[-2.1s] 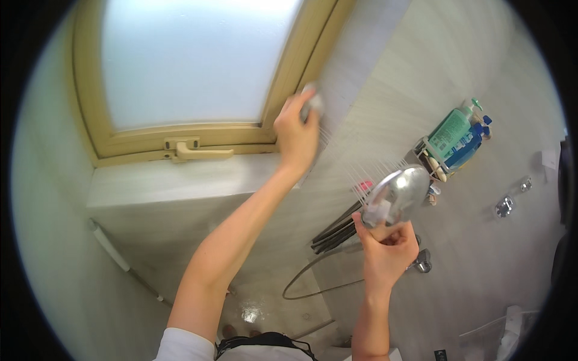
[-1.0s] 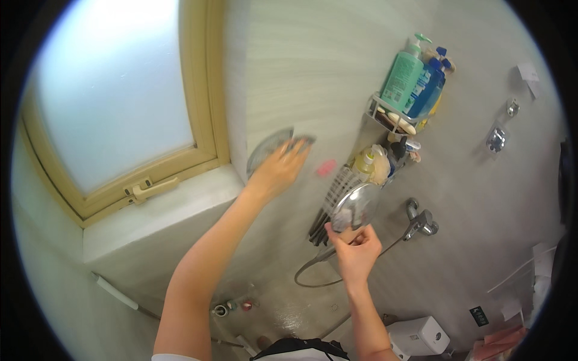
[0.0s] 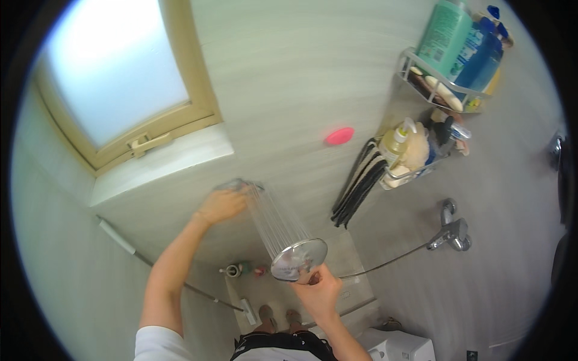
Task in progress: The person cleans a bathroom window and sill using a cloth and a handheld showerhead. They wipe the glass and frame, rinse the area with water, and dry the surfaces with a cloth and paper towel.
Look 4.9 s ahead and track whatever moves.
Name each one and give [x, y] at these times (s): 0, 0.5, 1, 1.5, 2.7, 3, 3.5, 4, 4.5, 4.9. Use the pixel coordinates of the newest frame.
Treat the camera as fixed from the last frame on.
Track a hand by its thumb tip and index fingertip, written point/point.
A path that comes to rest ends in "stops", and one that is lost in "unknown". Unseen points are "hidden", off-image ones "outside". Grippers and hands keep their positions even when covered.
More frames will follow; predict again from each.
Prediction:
gray cleaning cloth: [237, 187] [159, 175] [187, 245] [251, 290] [359, 282] [335, 275] [323, 272] [295, 279] [293, 271] [297, 274]
chrome handheld showerhead: [299, 260] [238, 259] [250, 255] [228, 245] [460, 186] [440, 194] [436, 199] stops
crumpled white paper towel: hidden hidden hidden hidden [367, 265] [340, 279] [324, 258] [300, 259] [275, 260] [271, 259]
left hand: [237, 207]/[249, 199] [176, 182]/[181, 174] [188, 256]/[193, 244] [261, 273]/[258, 275] [368, 250]/[372, 255] [323, 249]/[342, 254] [311, 254]/[321, 247] [275, 265]/[278, 253] [264, 250]/[277, 248] [261, 253]/[262, 243]
right hand: [288, 275]/[306, 277] [229, 273]/[243, 272] [232, 277]/[248, 275] [272, 268]/[289, 252] [470, 242]/[478, 234] [464, 232]/[469, 218] [421, 248]/[423, 241] [305, 262]/[316, 261] [293, 252]/[301, 245] [298, 269]/[297, 266]

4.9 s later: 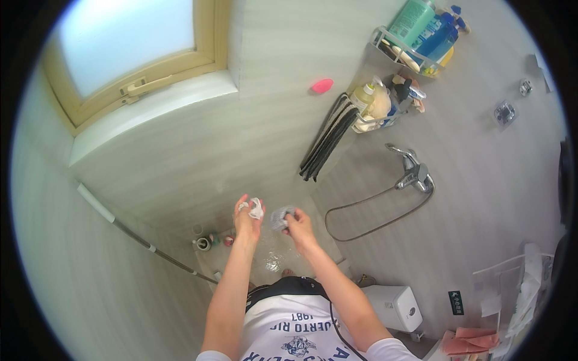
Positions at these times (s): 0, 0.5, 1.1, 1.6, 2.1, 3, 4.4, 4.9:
gray cleaning cloth: [283, 218] [349, 216] [320, 197] [277, 186] [276, 188] [216, 201] [268, 198] [200, 223]
crumpled white paper towel: [255, 208] hidden hidden hidden [208, 220] [188, 209] [224, 200] [199, 201]
left hand: [245, 202]/[244, 195] [298, 189]/[297, 197] [314, 194]/[310, 188] [267, 187]/[266, 181] [216, 214]/[217, 212] [195, 195]/[200, 201] [208, 193]/[209, 202] [185, 203]/[190, 204]
right hand: [284, 213]/[282, 211] [356, 215]/[354, 213] [326, 192]/[324, 189] [278, 168]/[265, 172] [278, 163]/[276, 176] [231, 185]/[234, 184] [267, 195]/[268, 192] [202, 201]/[207, 196]

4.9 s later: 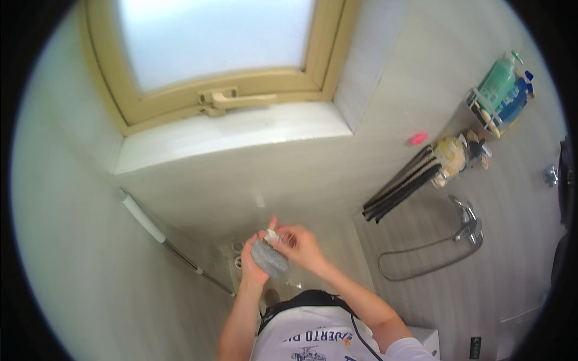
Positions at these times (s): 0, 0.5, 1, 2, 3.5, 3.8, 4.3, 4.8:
gray cleaning cloth: [269, 259] [228, 248] [234, 230] [180, 149] [199, 147] [193, 148] [200, 142] [193, 144]
crumpled white paper towel: [272, 236] [251, 234] [255, 206] [344, 18] hidden [127, 12] [142, 8] [158, 4]
left hand: [255, 235]/[261, 238] [247, 240]/[243, 235] [245, 210]/[246, 210] [196, 136]/[193, 137] [209, 139]/[204, 139] [202, 141]/[198, 142] [208, 138]/[203, 138] [200, 133]/[196, 137]
right hand: [277, 238]/[281, 232] [259, 231]/[261, 228] [263, 225]/[257, 204] [344, 36]/[342, 27] unknown

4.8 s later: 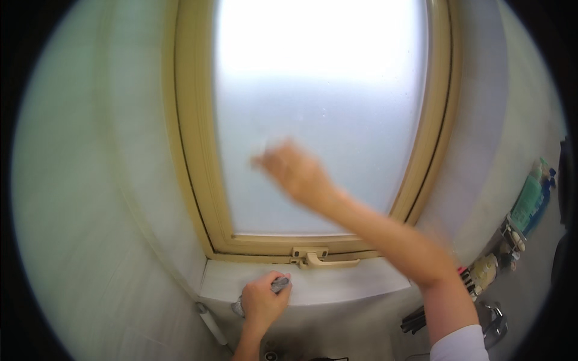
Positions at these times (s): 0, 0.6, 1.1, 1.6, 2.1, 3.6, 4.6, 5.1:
gray cleaning cloth: [279, 285] [268, 287] [265, 283] [271, 281] [275, 278] stops
crumpled white paper towel: [263, 152] [349, 178] [404, 46] [371, 216] [247, 232] hidden [357, 282] [357, 282]
frosted window sash with tan frame and handle: [318, 108] [318, 108] [318, 108] [318, 108] [318, 108] [322, 165] [317, 164] [313, 161]
left hand: [287, 278]/[282, 280] [280, 277]/[274, 280] [276, 275]/[270, 279] [281, 273]/[274, 280] [287, 269]/[280, 276] [282, 268]/[275, 274] stops
right hand: [267, 165]/[262, 161] [357, 186]/[355, 182] [413, 61]/[404, 51] [372, 226]/[370, 221] [255, 237]/[259, 238] [344, 281]/[351, 275] [317, 236]/[331, 232] [316, 231]/[326, 228]

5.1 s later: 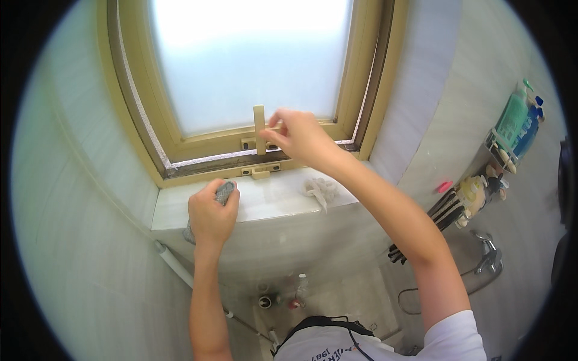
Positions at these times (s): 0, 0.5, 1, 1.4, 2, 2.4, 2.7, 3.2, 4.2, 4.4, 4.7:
gray cleaning cloth: [224, 192] [248, 143] [251, 141] [202, 179] [207, 236] [213, 253] [218, 278] [204, 271] [193, 241] stops
crumpled white paper towel: [320, 190] [315, 190] [287, 126] [323, 148] [272, 153] [270, 159] [209, 183] [233, 180] [318, 178] stops
frosted window sash with tan frame and handle: [253, 61] [255, 50] stops
left hand: [234, 185]/[227, 192] [257, 134]/[253, 126] [260, 133]/[257, 126] [221, 162]/[220, 159] [221, 221]/[222, 219] [230, 241]/[233, 237] [232, 266]/[236, 262] [218, 258]/[221, 256] [197, 226]/[195, 219] stops
right hand: [264, 134]/[277, 131] [309, 195]/[313, 183] [294, 130]/[293, 128] [327, 148]/[329, 151] [277, 152]/[282, 147] [261, 150]/[270, 143] [213, 200]/[209, 192] [250, 199]/[239, 192] [169, 188]/[191, 181] [197, 187]/[234, 186] [227, 185]/[238, 176]

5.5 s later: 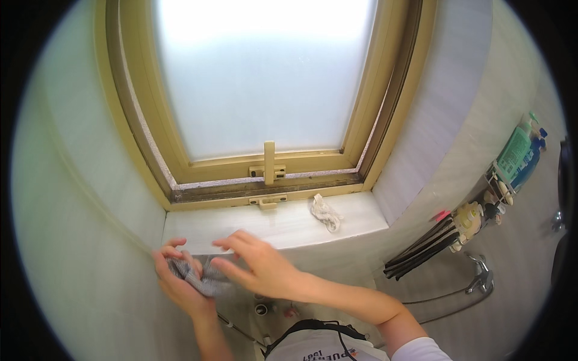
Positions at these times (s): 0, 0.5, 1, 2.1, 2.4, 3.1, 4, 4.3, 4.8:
gray cleaning cloth: [202, 273] [204, 251] [205, 234] [205, 235] [203, 241] [208, 237] [202, 235] stops
crumpled white paper towel: [324, 213] [323, 204] [410, 253] [374, 289] [326, 274] [178, 193] [245, 190] [248, 188] [257, 186]
left hand: [155, 252]/[176, 259] [214, 232]/[221, 246] [215, 219]/[213, 231] [217, 223]/[215, 233] [218, 228]/[214, 232] [211, 231]/[206, 231] [207, 229]/[201, 230] stops
right hand: [220, 262]/[219, 247] [322, 205]/[328, 202] [418, 241]/[412, 240] [373, 285]/[368, 284] [329, 275]/[324, 253] [186, 188]/[187, 189] [249, 180]/[251, 180] [285, 201]/[278, 196] [272, 219]/[281, 189]

